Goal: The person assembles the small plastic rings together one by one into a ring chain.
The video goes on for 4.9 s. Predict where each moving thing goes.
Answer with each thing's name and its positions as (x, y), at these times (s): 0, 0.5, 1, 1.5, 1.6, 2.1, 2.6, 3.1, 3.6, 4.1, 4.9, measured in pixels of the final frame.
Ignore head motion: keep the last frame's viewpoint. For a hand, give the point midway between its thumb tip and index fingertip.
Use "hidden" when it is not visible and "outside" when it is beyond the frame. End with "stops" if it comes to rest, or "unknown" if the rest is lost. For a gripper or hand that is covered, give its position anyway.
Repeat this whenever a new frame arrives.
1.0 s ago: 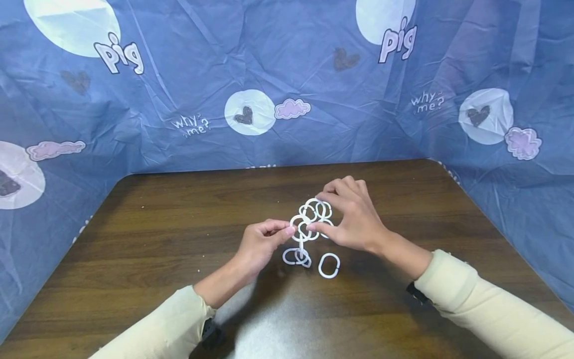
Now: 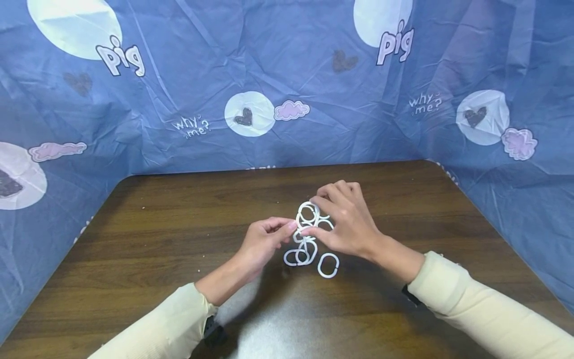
white plastic ring: (308, 216) (301, 216) (291, 213) (291, 212) (290, 212) (291, 212) (292, 213) (293, 215) (293, 215) (295, 217) (301, 222)
white plastic ring: (328, 265) (328, 265) (328, 265) (328, 265) (328, 265) (328, 265) (328, 264) (329, 263) (329, 237) (332, 220) (324, 193)
left hand: (294, 223) (290, 221) (281, 214) (281, 214) (280, 214) (281, 214) (282, 215) (282, 216) (282, 216) (284, 218) (290, 222)
right hand: (303, 215) (300, 216) (308, 218) (313, 240) (314, 244) (318, 258) (319, 262) (320, 260) (320, 236) (322, 217) (318, 191)

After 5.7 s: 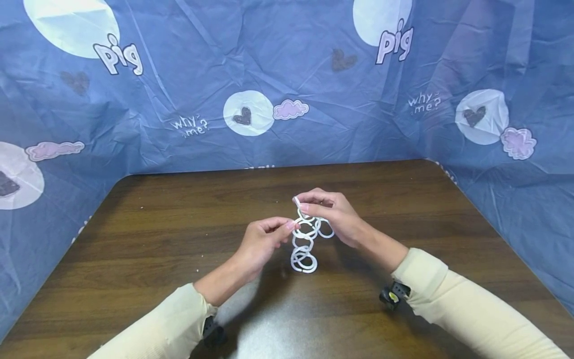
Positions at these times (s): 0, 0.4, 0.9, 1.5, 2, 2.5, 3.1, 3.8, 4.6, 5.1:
white plastic ring: (304, 228) (302, 223) (299, 228) (303, 233) (303, 231) (300, 234) (294, 235) stops
white plastic ring: (300, 205) (302, 212) (309, 208) (307, 212) (304, 219) (299, 218) (291, 217) stops
left hand: (293, 223) (289, 221) (289, 225) (286, 225) (289, 221) (288, 222) (282, 220) stops
right hand: (296, 203) (296, 209) (303, 206) (301, 209) (295, 216) (290, 220) (316, 206) (320, 220) (317, 228) (317, 228)

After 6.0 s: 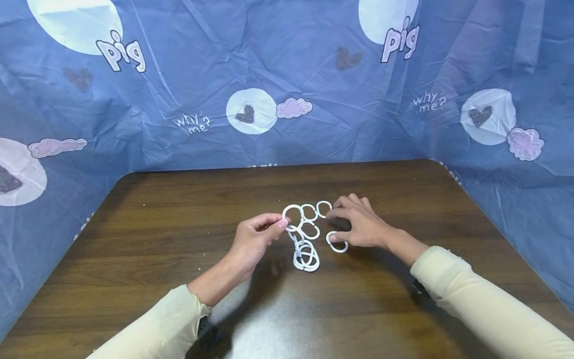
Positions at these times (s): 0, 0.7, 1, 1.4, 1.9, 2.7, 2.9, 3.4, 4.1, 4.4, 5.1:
white plastic ring: (293, 217) (294, 217) (294, 217) (294, 217) (295, 216) (296, 218) (296, 218) (300, 221) (305, 232) stops
white plastic ring: (337, 241) (338, 240) (336, 239) (328, 221) (320, 214) (315, 222) (312, 224) (312, 222) (312, 210) (309, 213) (303, 215)
right hand: (323, 228) (327, 240) (325, 238) (318, 221) (311, 212) (306, 220) (304, 222) (304, 221) (303, 210) (300, 212) (299, 215)

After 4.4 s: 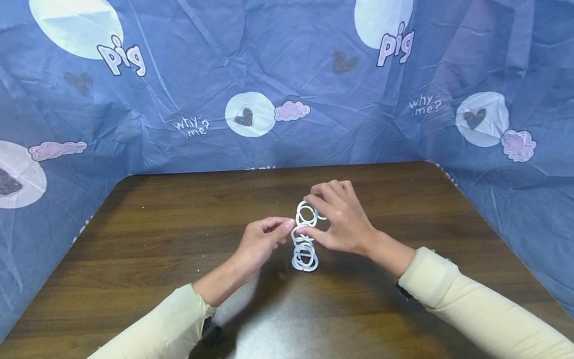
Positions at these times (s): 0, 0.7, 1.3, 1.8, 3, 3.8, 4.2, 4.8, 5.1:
white plastic ring: (307, 214) (301, 216) (293, 217) (293, 216) (293, 218) (297, 220) (300, 223) stops
white plastic ring: (322, 212) (322, 212) (322, 212) (322, 212) (326, 211) (319, 194) (313, 194) (296, 207) (296, 207)
left hand: (291, 221) (289, 220) (280, 216) (280, 215) (279, 217) (285, 219) (288, 219) stops
right hand: (298, 213) (297, 216) (318, 204) (319, 204) (318, 210) (314, 191) (309, 190) (294, 203) (293, 205)

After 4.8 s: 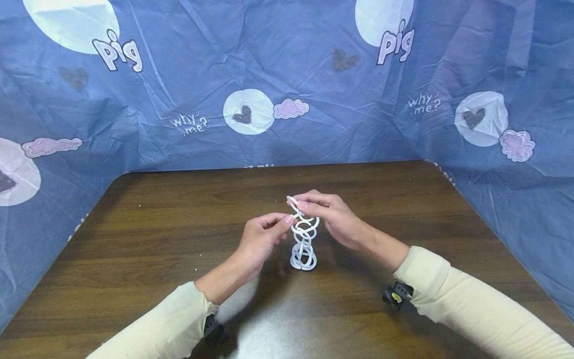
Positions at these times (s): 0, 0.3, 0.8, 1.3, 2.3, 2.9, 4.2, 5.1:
white plastic ring: (302, 224) (301, 225) (299, 226) (299, 227) (293, 229) (301, 231) (287, 232) (287, 234)
white plastic ring: (295, 205) (296, 206) (294, 209) (296, 209) (302, 207) (300, 209) (280, 215) (282, 216)
left hand: (291, 218) (289, 219) (288, 220) (288, 219) (282, 222) (281, 215) (271, 214) (273, 215)
right hand: (293, 202) (292, 203) (290, 206) (291, 207) (295, 207) (294, 207) (309, 218) (299, 227)

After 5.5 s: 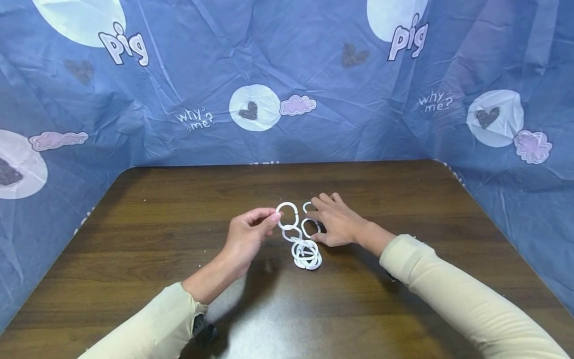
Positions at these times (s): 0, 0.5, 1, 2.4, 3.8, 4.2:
white plastic ring: (291, 233) (294, 232) (298, 231) (301, 227) (294, 226) (300, 226)
white plastic ring: (311, 228) (318, 207) (316, 196) (304, 196) (299, 194) (300, 193)
right hand: (305, 225) (312, 206) (311, 195) (302, 195) (295, 192) (296, 192)

